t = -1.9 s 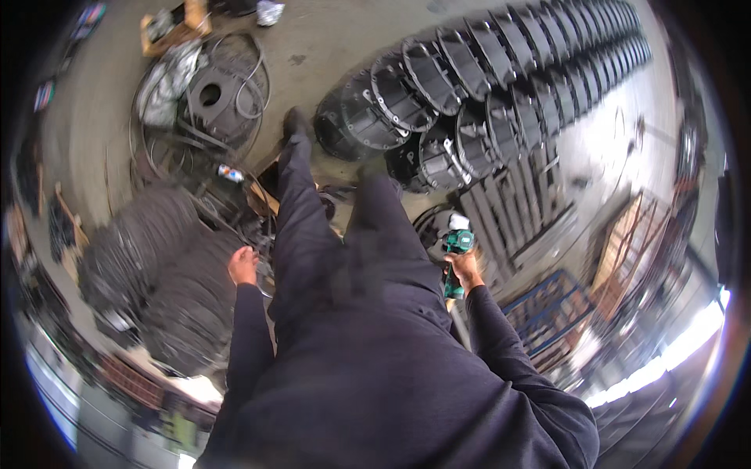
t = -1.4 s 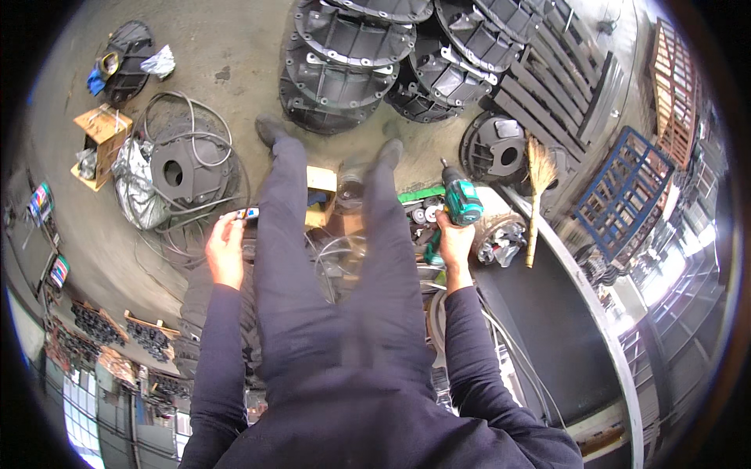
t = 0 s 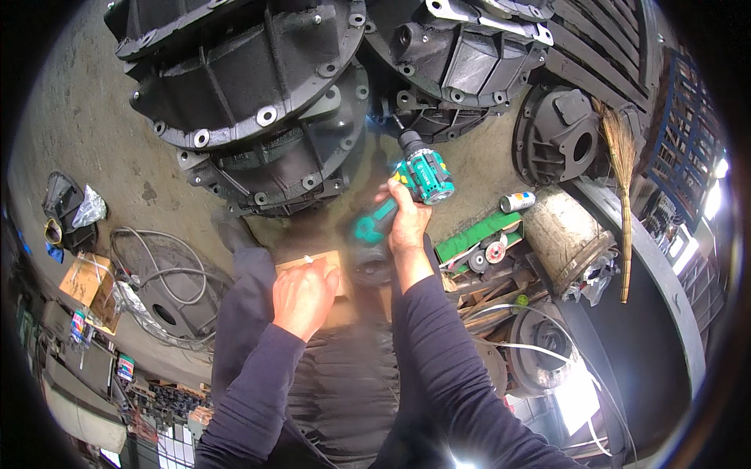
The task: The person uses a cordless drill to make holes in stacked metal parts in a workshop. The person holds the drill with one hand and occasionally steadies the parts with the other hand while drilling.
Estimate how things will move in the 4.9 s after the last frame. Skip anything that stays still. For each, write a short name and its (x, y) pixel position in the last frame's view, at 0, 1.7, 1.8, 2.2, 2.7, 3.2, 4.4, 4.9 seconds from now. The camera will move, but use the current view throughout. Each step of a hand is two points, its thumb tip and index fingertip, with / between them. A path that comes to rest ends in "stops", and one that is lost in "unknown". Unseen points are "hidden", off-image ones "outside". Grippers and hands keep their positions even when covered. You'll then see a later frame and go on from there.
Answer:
teal cordless drill: (417, 182) (401, 160) (401, 160) (402, 157) (402, 160) (398, 181) (504, 167) (498, 170)
white cigarette: (309, 259) (295, 244) (295, 244) (299, 243) (298, 248) (301, 245) stops
left hand: (333, 275)/(322, 273) (320, 258)/(311, 259) (320, 257)/(312, 259) (323, 257)/(315, 258) stops
right hand: (392, 182)/(393, 179) (374, 167)/(380, 164) (374, 167)/(380, 164) (375, 165)/(381, 161) (382, 171)/(386, 170) (378, 196)/(388, 185) (483, 163)/(486, 158) (481, 165)/(480, 157)

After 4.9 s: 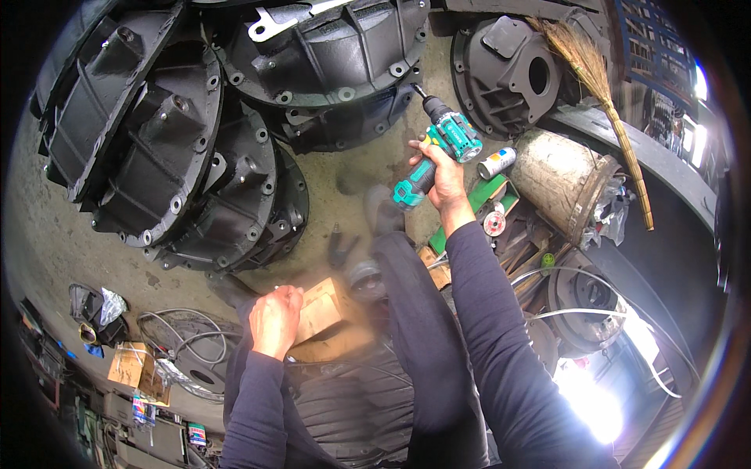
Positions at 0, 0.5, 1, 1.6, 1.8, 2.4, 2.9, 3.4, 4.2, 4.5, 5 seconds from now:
teal cordless drill: (447, 142) (449, 140) (448, 140) (448, 138) (449, 138) (452, 137) (481, 226) (495, 256) (52, 189) hidden (38, 343)
left hand: (298, 291)/(294, 297) (301, 292)/(298, 296) (304, 290)/(301, 294) (314, 295)/(309, 297) (316, 297)/(312, 301) (311, 300)/(309, 301) (309, 300)/(307, 299) (251, 441)/(247, 435) (192, 445)/(194, 439) (227, 436)/(232, 429) (203, 424)/(205, 412)
right hand: (424, 146)/(423, 137) (421, 140)/(421, 139) (422, 149)/(424, 143) (421, 146)/(422, 139) (424, 148)/(423, 137) (426, 150)/(427, 134) (461, 240)/(464, 226) (490, 273)/(497, 265) (115, 202)/(119, 185) unknown

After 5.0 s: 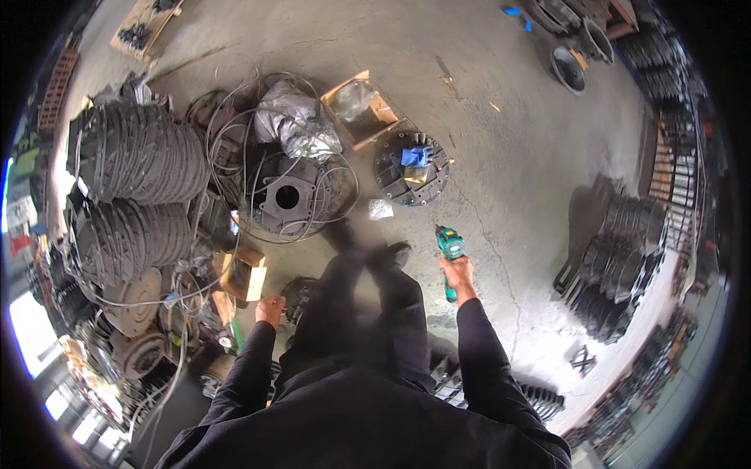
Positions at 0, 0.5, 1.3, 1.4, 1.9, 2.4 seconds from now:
teal cordless drill: (451, 249) (384, 140) (371, 125) (373, 124) (376, 120) (378, 118)
left hand: (281, 298)/(282, 299) (303, 337)/(308, 338) (341, 346)/(345, 351) (339, 345)/(344, 350) (331, 347)/(335, 353) (329, 339)/(334, 345)
right hand: (442, 262)/(447, 265) (384, 154)/(395, 151) (383, 126)/(383, 120) (375, 126)/(377, 123) (367, 120)/(369, 116) (376, 132)/(373, 125)

